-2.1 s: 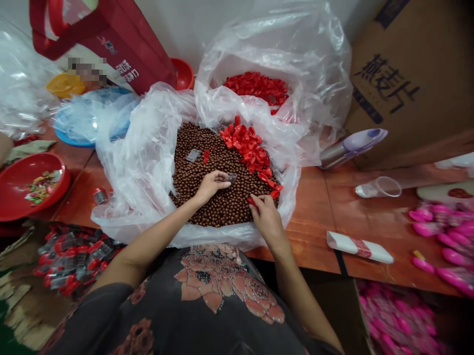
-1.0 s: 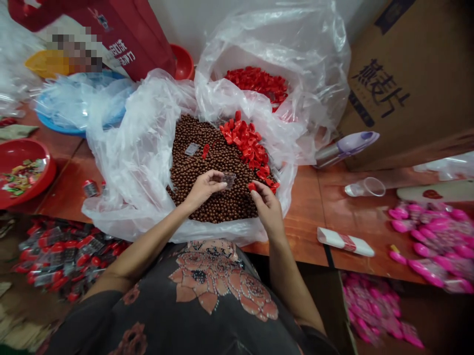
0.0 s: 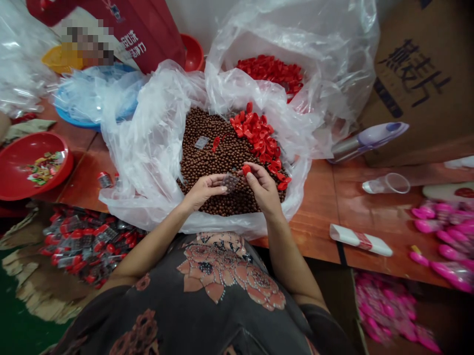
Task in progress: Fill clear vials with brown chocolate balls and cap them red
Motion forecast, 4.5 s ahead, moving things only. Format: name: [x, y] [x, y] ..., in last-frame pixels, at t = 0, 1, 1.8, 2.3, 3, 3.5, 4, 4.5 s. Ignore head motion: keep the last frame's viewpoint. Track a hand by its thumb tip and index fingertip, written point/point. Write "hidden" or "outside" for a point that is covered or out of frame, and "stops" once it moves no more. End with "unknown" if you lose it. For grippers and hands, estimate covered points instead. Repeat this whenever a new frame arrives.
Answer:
clear plastic vial: [232, 182] [231, 188] [223, 195] [217, 200] [116, 171] [115, 177] stops
red vial cap: [246, 170] [232, 177] [225, 183] [218, 190] [121, 163] [122, 171] stops
clear plastic vial: [201, 142] [201, 142] [201, 142] [201, 142] [201, 142] [203, 140] [211, 171] [236, 158]
red vial cap: [216, 143] [216, 143] [216, 143] [216, 143] [216, 143] [231, 157] [242, 177] [262, 178]
left hand: [229, 190]/[232, 177] [229, 183]/[229, 177] [219, 168]/[233, 176] [218, 179]/[224, 176] [118, 146]/[119, 155] [207, 141]/[204, 140] [213, 176]/[214, 173] [241, 162]/[237, 162]
right hand: [247, 173]/[243, 163] [224, 197]/[225, 173] [215, 201]/[223, 175] [207, 208]/[217, 188] [230, 157]/[223, 148] [242, 163]/[237, 162] [249, 183]/[246, 175] [261, 188]/[260, 176]

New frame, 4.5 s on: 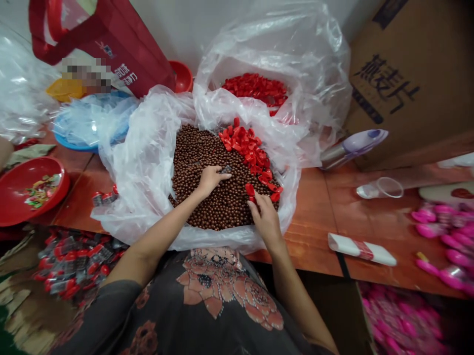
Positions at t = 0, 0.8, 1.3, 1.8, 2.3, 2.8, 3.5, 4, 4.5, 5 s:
clear plastic vial: [225, 172] [218, 189] [218, 196] [220, 201] [220, 205] [224, 209] [220, 211] [214, 219] hidden hidden
red vial cap: [250, 191] [247, 184] [237, 188] [227, 195] [228, 201] [227, 201] [219, 201] [215, 207] hidden hidden
left hand: [231, 176]/[227, 176] [220, 194]/[221, 186] [217, 201]/[219, 190] [219, 209]/[223, 194] [221, 211]/[226, 199] [221, 212]/[224, 201] [224, 208]/[225, 193] [214, 197]/[221, 208] [123, 177]/[132, 172] [110, 184]/[112, 181]
right hand: [251, 201]/[249, 189] [243, 196]/[242, 182] [235, 200]/[235, 181] [229, 206]/[226, 191] [233, 202]/[225, 195] [219, 218]/[221, 196] [217, 216]/[221, 200] [210, 227]/[212, 200] [210, 205]/[207, 198] [204, 192]/[205, 192]

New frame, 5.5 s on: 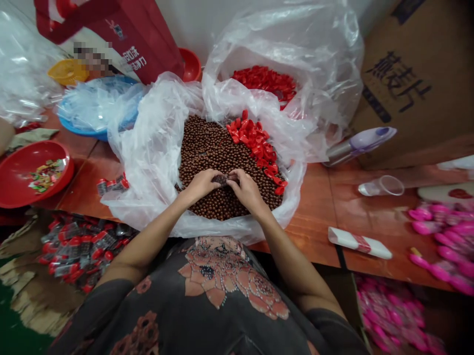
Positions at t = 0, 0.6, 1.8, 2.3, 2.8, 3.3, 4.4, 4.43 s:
clear plastic vial: [221, 179] [235, 178] [237, 189] [233, 191] [235, 191] [237, 197] [226, 206] [225, 207]
red vial cap: hidden hidden [280, 174] [239, 189] [241, 186] [238, 186] [231, 194] [229, 195]
left hand: [221, 184]/[226, 177] [231, 185]/[236, 177] [238, 196]/[239, 187] [236, 196]/[238, 186] [235, 196]/[238, 186] [236, 197]/[238, 187] [227, 184]/[233, 183] [227, 184]/[233, 184]
right hand: [228, 181]/[227, 176] [245, 172]/[239, 167] [277, 174]/[277, 170] [247, 189]/[243, 183] [249, 192]/[243, 184] [229, 208]/[238, 185] [222, 211]/[229, 190] [221, 212]/[228, 191]

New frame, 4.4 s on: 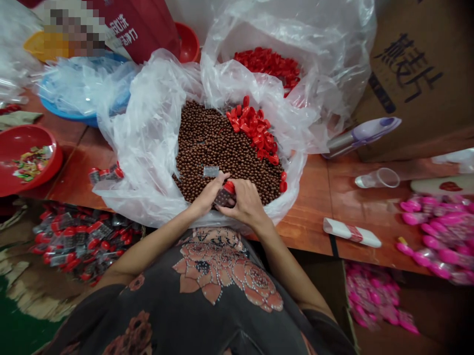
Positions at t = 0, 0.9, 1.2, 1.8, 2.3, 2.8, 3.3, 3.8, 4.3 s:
clear plastic vial: [211, 172] [211, 172] [211, 172] [218, 174] [239, 166] [235, 167] [237, 174] [235, 172] [235, 176]
red vial cap: hidden [274, 158] [271, 161] [258, 183] [250, 188] [258, 173] [243, 167] [251, 166] [239, 169]
right hand: [220, 203]/[227, 181] [271, 160]/[271, 152] [267, 164]/[266, 159] [259, 182]/[269, 169] [253, 193]/[248, 184] [260, 179]/[258, 167] [248, 172]/[243, 162] [247, 174]/[247, 161] [245, 174]/[238, 164]

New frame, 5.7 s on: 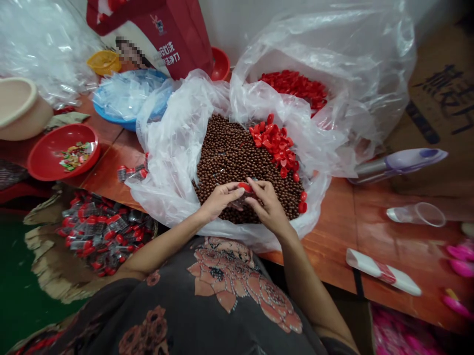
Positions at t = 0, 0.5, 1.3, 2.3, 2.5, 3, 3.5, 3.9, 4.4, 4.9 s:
clear plastic vial: [239, 197] [241, 199] [236, 207] hidden hidden hidden hidden hidden hidden hidden
red vial cap: [244, 186] [245, 187] [238, 198] hidden hidden hidden hidden hidden hidden hidden
clear plastic vial: hidden hidden [252, 183] [254, 181] [251, 182] [253, 180] [249, 185] [252, 189] [252, 193] [253, 196]
red vial cap: hidden hidden hidden hidden hidden [287, 168] [286, 177] [271, 179] [256, 188] [252, 185]
left hand: [247, 191]/[251, 186] [247, 192]/[251, 183] [237, 187]/[245, 187] [154, 140]/[151, 129] [240, 176]/[244, 172] [253, 180]/[253, 177] [247, 188]/[250, 179] [250, 192]/[251, 185] [251, 198]/[256, 190] [251, 194]/[253, 185]
right hand: [247, 197]/[248, 179] [231, 206]/[245, 175] [225, 213]/[234, 193] [257, 186]/[255, 184] [255, 191]/[254, 186] [283, 169]/[285, 164] [279, 177]/[275, 177] [267, 188]/[263, 176] [260, 190]/[253, 183] [239, 203]/[248, 178]

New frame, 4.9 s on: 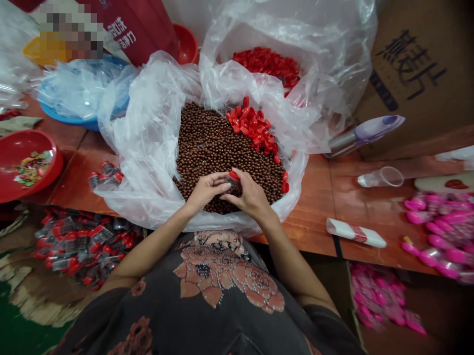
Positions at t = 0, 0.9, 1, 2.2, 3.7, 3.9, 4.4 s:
clear plastic vial: [233, 186] [225, 194] [225, 194] hidden hidden hidden hidden
red vial cap: [233, 175] [227, 182] [226, 181] hidden hidden hidden hidden
red vial cap: hidden [285, 188] [285, 188] [274, 172] [258, 183] [256, 180] [252, 178]
left hand: [232, 184]/[234, 174] [220, 168]/[233, 173] [223, 170]/[231, 172] [124, 124]/[126, 127] [233, 162]/[232, 161] [234, 161]/[232, 157] [231, 167]/[232, 162]
right hand: [223, 195]/[228, 169] [216, 200]/[223, 172] [216, 199]/[222, 173] [277, 176]/[273, 167] [266, 181]/[266, 179] [260, 187]/[258, 186] [260, 186]/[259, 183]

